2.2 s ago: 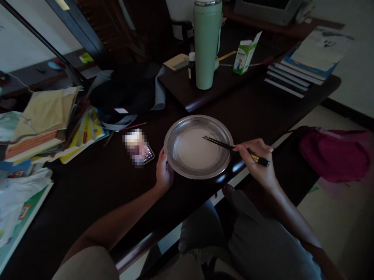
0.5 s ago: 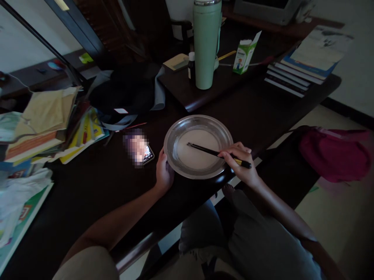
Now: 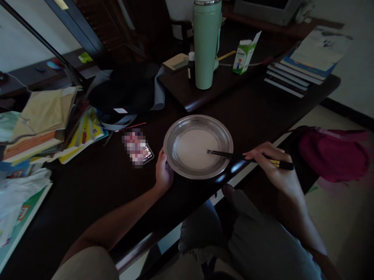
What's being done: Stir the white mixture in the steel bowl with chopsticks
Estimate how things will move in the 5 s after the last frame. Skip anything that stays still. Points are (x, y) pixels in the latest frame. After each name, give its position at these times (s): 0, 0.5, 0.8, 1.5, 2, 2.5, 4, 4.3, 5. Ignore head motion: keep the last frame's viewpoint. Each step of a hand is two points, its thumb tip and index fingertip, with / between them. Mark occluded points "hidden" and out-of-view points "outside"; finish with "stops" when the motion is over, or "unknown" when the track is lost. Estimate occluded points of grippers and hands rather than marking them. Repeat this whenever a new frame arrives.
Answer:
pair of black chopsticks with gold bands: (250, 159) (219, 155) (236, 150) (223, 159) (249, 157) (220, 156) (245, 154) (246, 163) (238, 152)
right hand: (249, 151)/(245, 160) (221, 151)/(217, 158) (238, 145)/(233, 153) (224, 154)/(220, 162) (249, 148)/(244, 159) (222, 152)/(218, 160) (245, 146)/(240, 157) (245, 153)/(242, 165) (241, 146)/(235, 155)

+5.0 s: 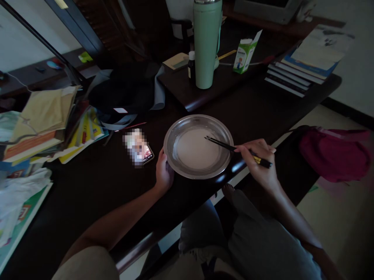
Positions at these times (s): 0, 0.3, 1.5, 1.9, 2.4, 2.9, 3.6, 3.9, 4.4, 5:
pair of black chopsticks with gold bands: (238, 151) (248, 162) (226, 160) (234, 151) (236, 164) (237, 153) (222, 157) (238, 152) (228, 162) (244, 155)
right hand: (240, 146)/(234, 154) (248, 151)/(243, 162) (228, 155)/(224, 164) (236, 146)/(231, 154) (238, 154)/(233, 166) (239, 147)/(234, 156) (224, 153)/(219, 160) (239, 146)/(234, 155) (230, 155)/(226, 165) (246, 148)/(240, 157)

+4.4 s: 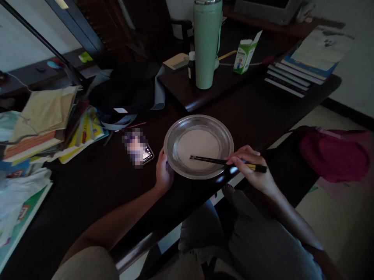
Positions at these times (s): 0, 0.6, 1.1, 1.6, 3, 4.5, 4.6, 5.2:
pair of black chopsticks with gold bands: (228, 163) (243, 156) (219, 157) (250, 157) (219, 158) (249, 158) (249, 163) (227, 152)
right hand: (230, 156)/(226, 166) (245, 149)/(239, 157) (222, 154)/(217, 161) (251, 148)/(245, 159) (222, 155)/(218, 161) (251, 149)/(244, 159) (248, 153)/(244, 163) (228, 152)/(224, 155)

